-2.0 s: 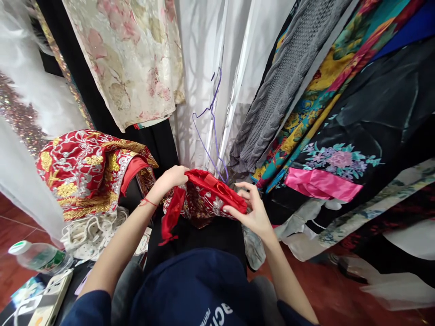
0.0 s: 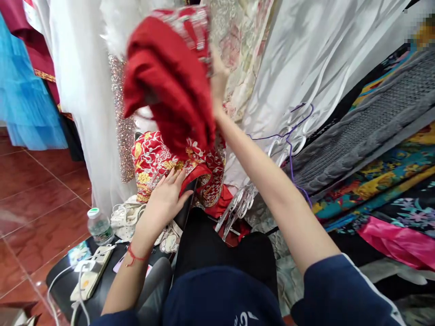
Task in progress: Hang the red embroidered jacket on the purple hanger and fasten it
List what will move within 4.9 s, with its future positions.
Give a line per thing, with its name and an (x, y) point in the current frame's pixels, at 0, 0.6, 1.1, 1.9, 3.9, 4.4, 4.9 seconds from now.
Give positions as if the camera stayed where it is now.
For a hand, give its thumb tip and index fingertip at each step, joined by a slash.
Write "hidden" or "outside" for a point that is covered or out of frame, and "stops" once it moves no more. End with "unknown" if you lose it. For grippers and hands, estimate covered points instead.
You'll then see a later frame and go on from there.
red embroidered garment with ties: (175, 86) (162, 178) (123, 165) (238, 180) (287, 212) (275, 209) (284, 193)
left hand: (190, 191)/(189, 173) (191, 206)/(183, 203) (198, 200)/(185, 183) (230, 161)/(213, 134) unknown
right hand: (184, 76)/(176, 75) (161, 176)/(144, 163) (152, 147)/(147, 138) (257, 175)/(251, 180) (346, 229)/(323, 226) (330, 212)/(324, 212) (334, 178)/(327, 181)

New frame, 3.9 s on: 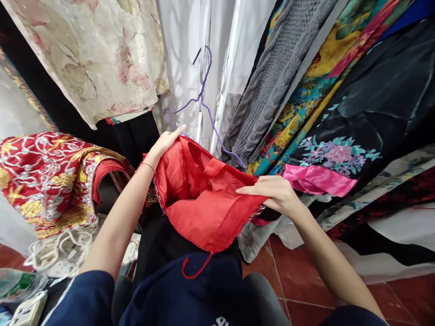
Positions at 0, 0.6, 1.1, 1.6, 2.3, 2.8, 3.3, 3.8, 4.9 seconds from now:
red embroidered garment with ties: (204, 195) (208, 188) (212, 170) (209, 158) (202, 165) (205, 168) (188, 158) (194, 149) (193, 151)
purple wire hanger: (201, 107) (201, 107) (197, 106) (199, 107) (200, 104) (203, 103) (203, 102) (205, 99) (204, 97)
right hand: (251, 196)/(239, 196) (256, 173)/(252, 175) (251, 140)/(248, 145) (215, 108)/(209, 107) (213, 115)/(211, 109) (217, 116)/(213, 108) (216, 119)/(212, 109) (218, 123)/(215, 105) (165, 135)/(162, 114)

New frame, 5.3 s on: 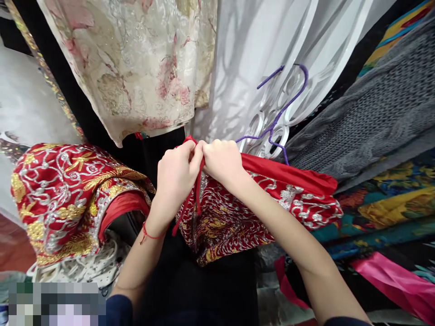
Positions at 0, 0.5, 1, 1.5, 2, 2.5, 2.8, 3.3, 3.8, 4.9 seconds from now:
left hand: (201, 148)/(193, 166) (202, 204)/(198, 205) (202, 195)/(202, 195) (201, 193)/(199, 194) (201, 202)/(200, 205) (204, 200)/(203, 202) (202, 198)/(201, 199) (200, 194)/(199, 194) stops
right hand: (202, 150)/(203, 143) (204, 148)/(201, 150) (206, 152)/(201, 153) stops

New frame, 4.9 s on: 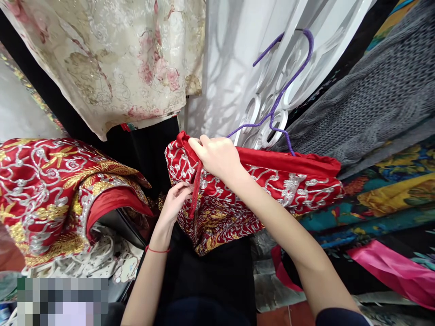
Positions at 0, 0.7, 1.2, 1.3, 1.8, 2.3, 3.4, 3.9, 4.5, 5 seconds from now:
red embroidered garment with ties: (232, 195) (236, 197) (238, 188) (237, 188) (240, 188) (243, 190) (233, 191) stops
left hand: (195, 188)/(192, 189) (193, 192)/(190, 199) (188, 192)/(184, 201) (188, 193)/(184, 201) (191, 198)/(190, 195) (195, 206)/(190, 212) (186, 175)/(191, 178) (193, 183)/(195, 180) (185, 180)/(185, 179) (185, 187)/(182, 184)
right hand: (200, 146)/(195, 145) (195, 161)/(174, 158) (186, 191)/(184, 189) (187, 189)/(183, 189) (192, 190)/(189, 192) (203, 157)/(196, 156) (192, 188)/(191, 181) (192, 190)/(189, 184) (190, 201)/(185, 199) (190, 176)/(195, 175)

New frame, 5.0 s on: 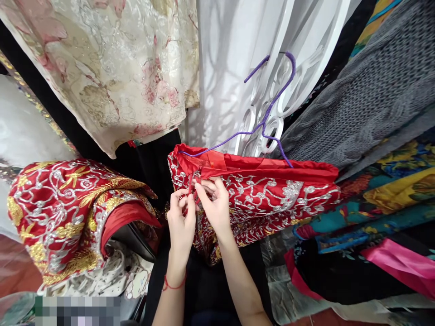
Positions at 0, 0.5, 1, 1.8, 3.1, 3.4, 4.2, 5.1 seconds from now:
left hand: (192, 196)/(189, 194) (193, 195)/(194, 191) (190, 191)/(184, 186) (185, 190)/(191, 187) (187, 170)/(185, 167) (195, 171)/(196, 172) (186, 172)/(188, 174) (195, 187)/(190, 190)
right hand: (196, 186)/(201, 185) (204, 189)/(203, 185) (201, 199)/(204, 178) (212, 224)/(200, 232) (193, 209)/(192, 204) (189, 171)/(193, 171) (206, 166)/(206, 175) (197, 187)/(192, 187)

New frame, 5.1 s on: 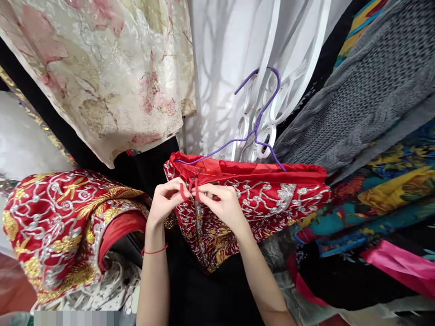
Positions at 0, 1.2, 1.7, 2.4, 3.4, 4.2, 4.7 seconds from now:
red embroidered garment with ties: (239, 206) (236, 211) (232, 211) (230, 204) (236, 215) (233, 209) (230, 215)
left hand: (193, 194)/(189, 197) (167, 170)/(166, 170) (168, 178)/(166, 166) (177, 164)/(178, 164) (173, 163)/(173, 161) (181, 187)/(175, 172) (156, 240)/(159, 232)
right hand: (195, 194)/(191, 194) (229, 174)/(225, 174) (234, 185)/(232, 181) (279, 168)/(282, 158) (323, 182)/(328, 182) (302, 181)/(308, 172) (87, 243)/(88, 240)

